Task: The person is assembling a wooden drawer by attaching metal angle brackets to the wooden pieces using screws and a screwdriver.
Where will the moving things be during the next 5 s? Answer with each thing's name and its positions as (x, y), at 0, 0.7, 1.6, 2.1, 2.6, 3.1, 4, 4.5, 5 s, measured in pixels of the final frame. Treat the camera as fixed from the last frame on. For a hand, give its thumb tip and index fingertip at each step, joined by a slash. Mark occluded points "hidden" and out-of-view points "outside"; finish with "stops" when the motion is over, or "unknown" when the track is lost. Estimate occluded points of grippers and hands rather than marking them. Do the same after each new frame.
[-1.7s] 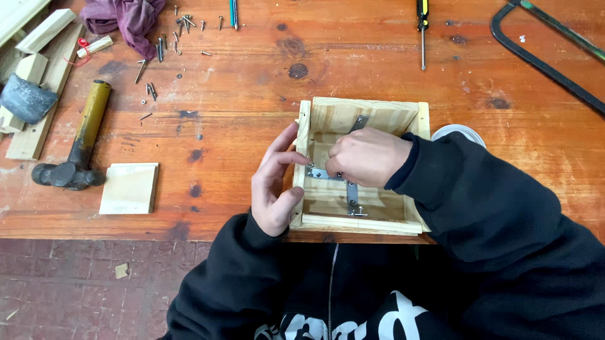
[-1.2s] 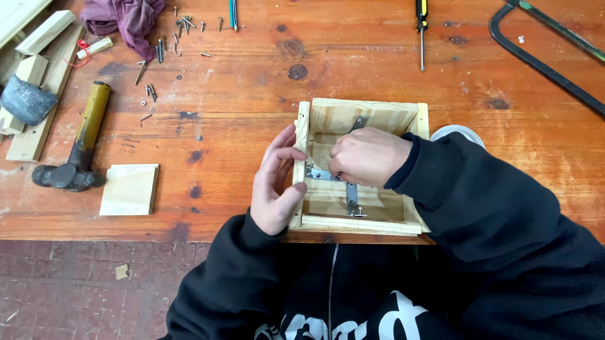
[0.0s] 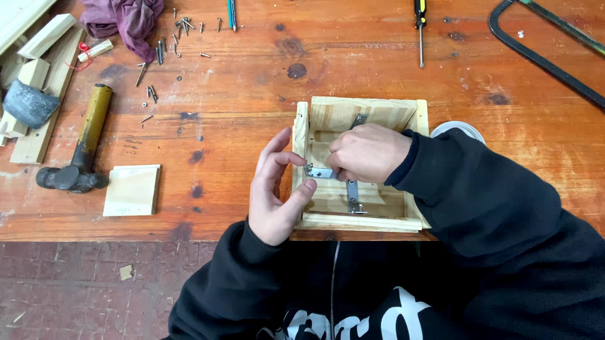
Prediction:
green and black screwdriver: hidden (441, 201) (493, 172) (494, 68) (410, 99) (401, 102) (372, 106) (373, 111) (368, 116)
left hand: (313, 182)/(303, 164) (302, 161)/(297, 155) (309, 92)/(306, 97) (317, 104)/(316, 106) (319, 104)/(319, 105) (330, 118)/(331, 118) (354, 156)/(353, 145) (359, 152)/(356, 148) (360, 156)/(355, 150)
right hand: (342, 177)/(343, 169) (438, 192)/(445, 173) (494, 180)/(511, 168) (498, 73)/(569, 2) (416, 99)/(447, 42) (405, 104)/(441, 46) (355, 128)/(380, 66) (367, 132)/(387, 69) (355, 142)/(380, 83)

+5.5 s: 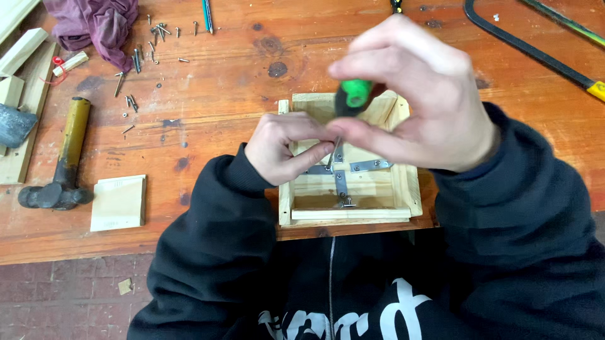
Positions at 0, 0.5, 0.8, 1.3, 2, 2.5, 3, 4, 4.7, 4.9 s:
green and black screwdriver: (347, 108) (351, 104) (348, 113) (344, 114) (349, 111) (354, 107) (362, 119) (353, 113) (348, 112) (404, 108)
left hand: (333, 146)/(339, 139) (340, 153)/(331, 147) (336, 151)/(340, 149) (335, 151)/(339, 149) (337, 151)/(344, 150) (335, 151)/(335, 145) (328, 140)/(328, 138) (324, 136)/(320, 135) stops
right hand: (326, 126)/(334, 71) (318, 137)/(361, 63) (345, 117)/(339, 79) (345, 120)/(335, 83) (324, 124)/(339, 75) (333, 110)/(364, 68) (352, 134)/(335, 103) (320, 130)/(356, 100) (318, 121)/(351, 89) (362, 121)/(409, 73)

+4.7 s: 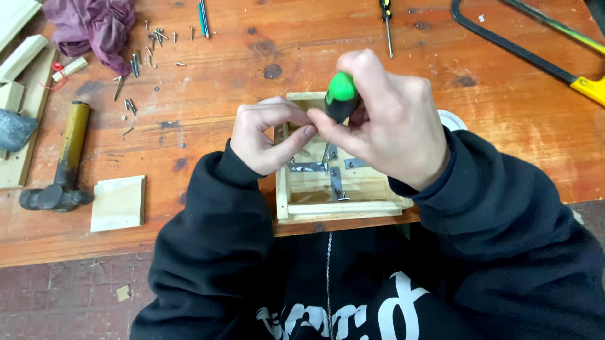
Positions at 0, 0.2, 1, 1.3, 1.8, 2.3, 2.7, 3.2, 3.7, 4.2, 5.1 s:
green and black screwdriver: (338, 103) (389, 96) (426, 164) (414, 168) (421, 164) (421, 164) (421, 164) hidden hidden hidden hidden
small metal screw: hidden hidden (458, 142) (458, 142) (458, 142) hidden hidden hidden (327, 134) (319, 143) (301, 159)
left hand: (314, 128)/(310, 130) (314, 128)/(314, 130) (326, 139)/(329, 138) (326, 136)/(329, 137) (328, 144)/(333, 142) (332, 144)/(335, 144) (332, 144)/(337, 145) (331, 143)/(333, 141) (320, 136)/(320, 135) (288, 102)/(285, 90) (292, 104)/(292, 106)
right hand: (311, 113)/(340, 81) (352, 111)/(393, 64) (416, 164)/(431, 173) (405, 172)/(416, 165) (421, 173)/(438, 156) (452, 146)/(449, 144) (457, 131)/(458, 130) (377, 142)/(375, 144) (333, 133)/(327, 131) (320, 140)/(322, 142) (306, 160)/(311, 158)

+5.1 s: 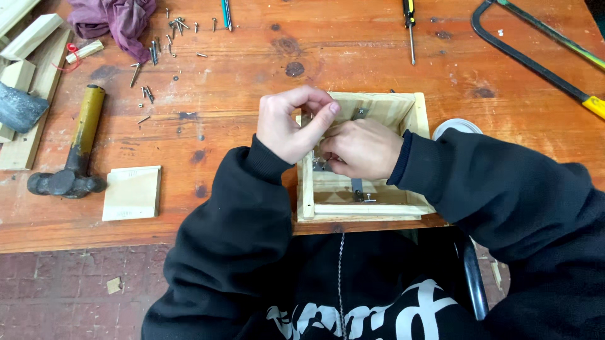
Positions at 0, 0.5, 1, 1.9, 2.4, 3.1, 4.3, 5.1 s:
left hand: (333, 105)/(333, 107) (334, 133)/(332, 145) (334, 146)/(327, 157) (332, 127)/(329, 143) (339, 133)/(331, 146) stops
right hand: (331, 162)/(337, 160) (334, 161)/(342, 159) (334, 162)/(350, 157) (331, 164)/(336, 162) (330, 171)/(336, 167) (326, 170)/(334, 167) (327, 171)/(336, 166) (417, 141)/(423, 139)

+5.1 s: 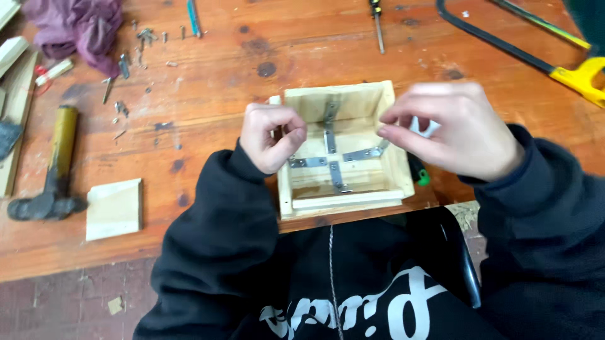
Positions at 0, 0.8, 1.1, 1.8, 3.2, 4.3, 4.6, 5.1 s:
green and black screwdriver: (416, 168) (425, 147) (512, 95) (341, 57) (310, 87) (314, 93) (318, 93) (310, 96)
left hand: (303, 129)/(300, 141) (311, 134)/(303, 144) (307, 135)/(305, 145) (309, 121)/(312, 119) (308, 131)/(303, 136) (316, 141)/(309, 136) (315, 142)/(310, 138) (314, 146)/(312, 125)
right hand: (379, 130)/(385, 127) (422, 159)/(425, 142) (502, 108)/(526, 89) (327, 64)/outside (309, 94)/(301, 38) (321, 106)/(302, 47) (298, 116)/(316, 56) (297, 114)/(305, 64)

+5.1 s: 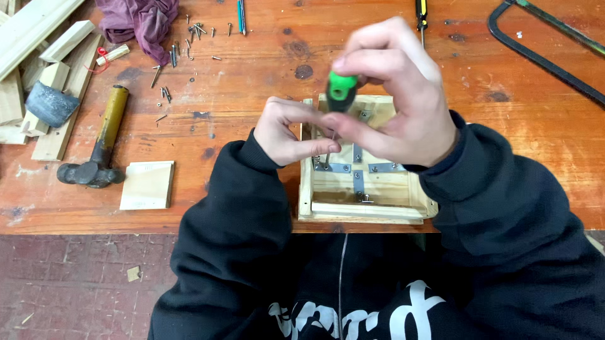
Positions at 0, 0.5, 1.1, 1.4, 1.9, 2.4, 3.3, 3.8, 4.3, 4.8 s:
left hand: (338, 151)/(339, 129) (337, 145)/(345, 140) (335, 139)/(336, 137) (338, 142)/(335, 136) (337, 144)/(335, 138) (337, 145)/(333, 139) (340, 148)/(340, 142) stops
right hand: (325, 117)/(339, 69) (340, 108)/(329, 73) (327, 116)/(340, 54) (339, 107)/(337, 54) (327, 115)/(328, 64) (330, 118)/(324, 67) (346, 114)/(343, 70) (339, 117)/(334, 72) (344, 113)/(347, 69) (335, 113)/(337, 76)

